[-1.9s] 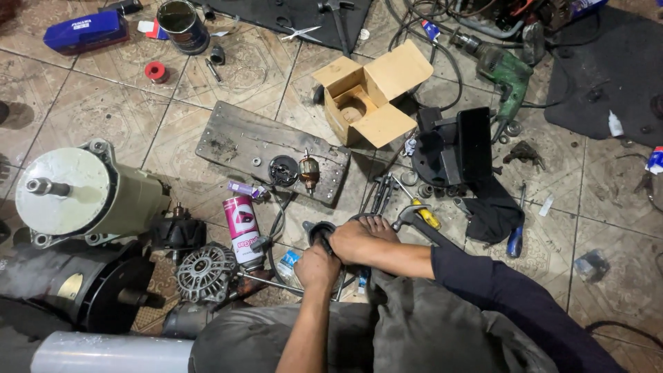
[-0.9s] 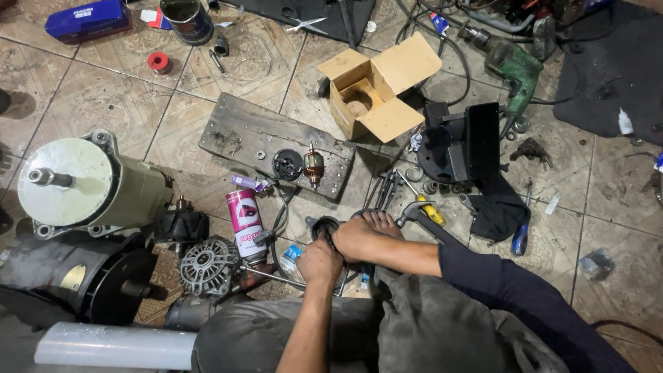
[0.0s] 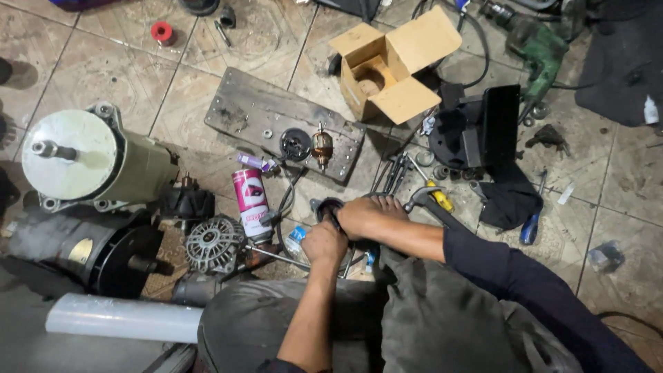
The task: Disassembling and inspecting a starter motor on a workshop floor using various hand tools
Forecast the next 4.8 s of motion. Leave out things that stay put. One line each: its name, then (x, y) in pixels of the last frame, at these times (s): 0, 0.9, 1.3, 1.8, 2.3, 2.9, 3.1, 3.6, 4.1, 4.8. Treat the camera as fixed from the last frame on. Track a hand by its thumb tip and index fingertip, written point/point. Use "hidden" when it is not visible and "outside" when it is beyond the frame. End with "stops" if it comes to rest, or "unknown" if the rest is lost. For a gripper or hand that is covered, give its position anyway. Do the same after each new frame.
dark starter motor housing: (328, 210) (331, 208) (331, 208) (326, 209) (325, 212) (328, 212) (325, 212) (327, 214) (336, 212) (342, 208)
left hand: (332, 226)/(331, 226) (335, 224)/(332, 222) (330, 222)/(334, 228) (331, 228)/(323, 232) (337, 233)/(321, 235) (333, 231)/(322, 234) (334, 234)/(318, 232) (336, 235)/(316, 231) (348, 232)/(334, 217) (374, 221)/(370, 217)
right hand: (362, 217)/(372, 197) (350, 224)/(351, 219) (354, 223)/(354, 218) (344, 227)/(344, 220) (343, 231)/(345, 225) (365, 221)/(371, 201) (340, 236)/(342, 226) (425, 177)/(426, 170) (430, 176)/(436, 170) (499, 147)/(554, 126)

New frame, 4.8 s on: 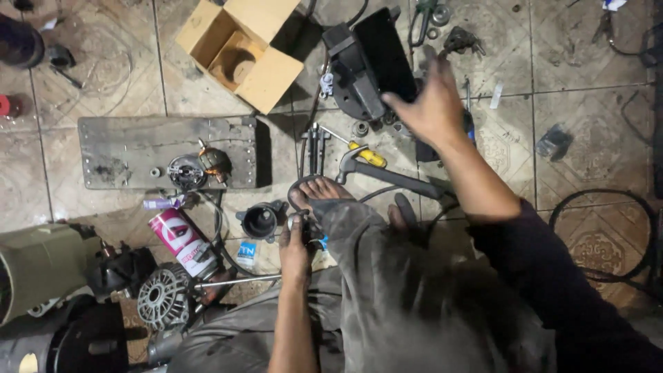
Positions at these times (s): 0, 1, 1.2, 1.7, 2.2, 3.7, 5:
starter drive gear assembly: (298, 222) (296, 225) (299, 215) (344, 163) (343, 178) stops
black cloth rag: (435, 145) (429, 130) (442, 107) (442, 107) (448, 125) (483, 122) (483, 122)
left hand: (295, 218)/(297, 211) (288, 224)/(286, 218) (291, 203)/(282, 206) (326, 144)/(351, 149) (343, 168)/(345, 170) (336, 172)/(338, 169) (337, 167)/(343, 165)
right hand: (383, 94)/(430, 47) (428, 61)/(440, 54) (392, 129)/(405, 117) (382, 135)/(392, 126) (485, 105)/(492, 102) (373, 135)/(377, 128) (393, 126)/(398, 123)

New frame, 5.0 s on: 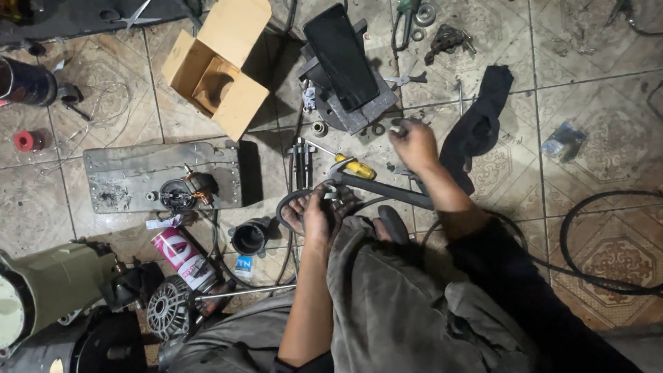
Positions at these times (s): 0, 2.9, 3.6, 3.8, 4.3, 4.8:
starter drive gear assembly: (334, 198) (191, 208) (315, 135) (324, 99) (323, 98) (325, 110)
black smartphone: (341, 58) (341, 58) (411, 36) outside (421, 67) (412, 60)
left hand: (327, 184)/(334, 181) (192, 180)/(216, 186) (325, 127)/(326, 123) (349, 83)/(342, 98) (337, 93)/(338, 93) (331, 98)/(332, 95)
right hand: (387, 137)/(393, 132) (451, 9)/outside (435, 28)/(434, 26) (488, 4)/(499, 7) (450, 63)/(449, 69) (439, 55)/(441, 60)

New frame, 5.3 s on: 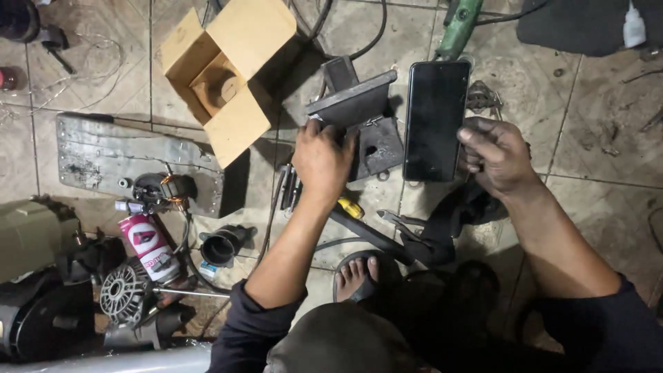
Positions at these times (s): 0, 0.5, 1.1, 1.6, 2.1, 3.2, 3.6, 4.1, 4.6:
starter drive gear assembly: (331, 135) (342, 147) (302, 183) (307, 182) (305, 187) (319, 201) (348, 219) (354, 217) (355, 215)
black smartphone: (435, 121) (401, 130) (332, 130) stops
left hand: (352, 137)/(335, 136) (351, 143)/(336, 142) (321, 178)/(314, 180) (325, 178)/(319, 179) (322, 178)/(316, 180) (328, 198)/(329, 195) (353, 215)/(360, 213) (359, 223)/(365, 223) (362, 210)/(366, 211)
right hand: (460, 130)/(470, 140) (425, 142)/(422, 139) (388, 122)/(390, 118) (363, 140)/(390, 127) (375, 127)/(382, 124) (389, 134)/(390, 128) (487, 95)/(480, 101) (411, 131)/(414, 126) (402, 143)/(401, 163)

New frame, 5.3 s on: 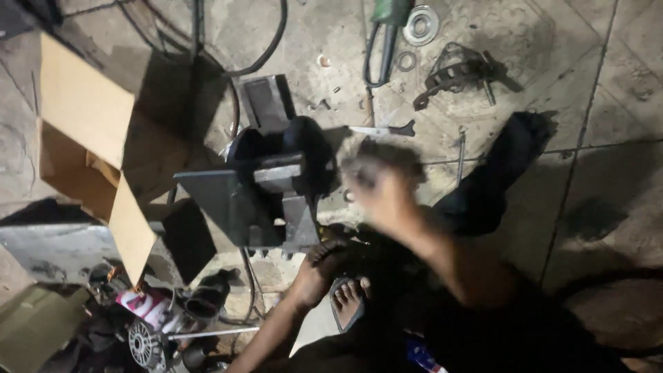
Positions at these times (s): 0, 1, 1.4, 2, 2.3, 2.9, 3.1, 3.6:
starter drive gear assembly: (337, 255) (356, 241) (357, 271) (354, 247) (328, 258) (340, 255) (307, 274) (210, 280)
left hand: (348, 255)/(360, 250) (350, 237)/(363, 235) (355, 218)/(369, 220) (365, 184)/(370, 179) (333, 193)/(348, 191) (314, 229)/(333, 231) (286, 249)/(305, 253) (184, 260)/(197, 263)
right hand: (346, 176)/(343, 165) (345, 177)/(338, 175) (335, 290)/(332, 279) (324, 307)/(312, 305) (301, 321)/(287, 308) (404, 292)/(373, 280) (542, 218)/(527, 192) outside

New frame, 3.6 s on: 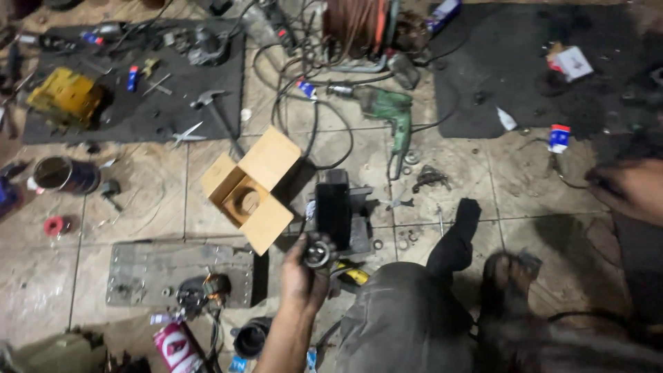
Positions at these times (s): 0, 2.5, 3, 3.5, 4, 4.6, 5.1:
starter drive gear assembly: (317, 253) hidden hidden (304, 284) (321, 164) (335, 210) (383, 328)
clear plastic bag: hidden (270, 27) (261, 18) (273, 55) (311, 126) (315, 164) (323, 259)
right hand: (590, 190)/(585, 179) (283, 62)/(274, 42) (266, 39)/(271, 29) (272, 43)/(269, 38) (311, 142)/(311, 143) (321, 196)/(319, 195) (371, 310)/(355, 310)

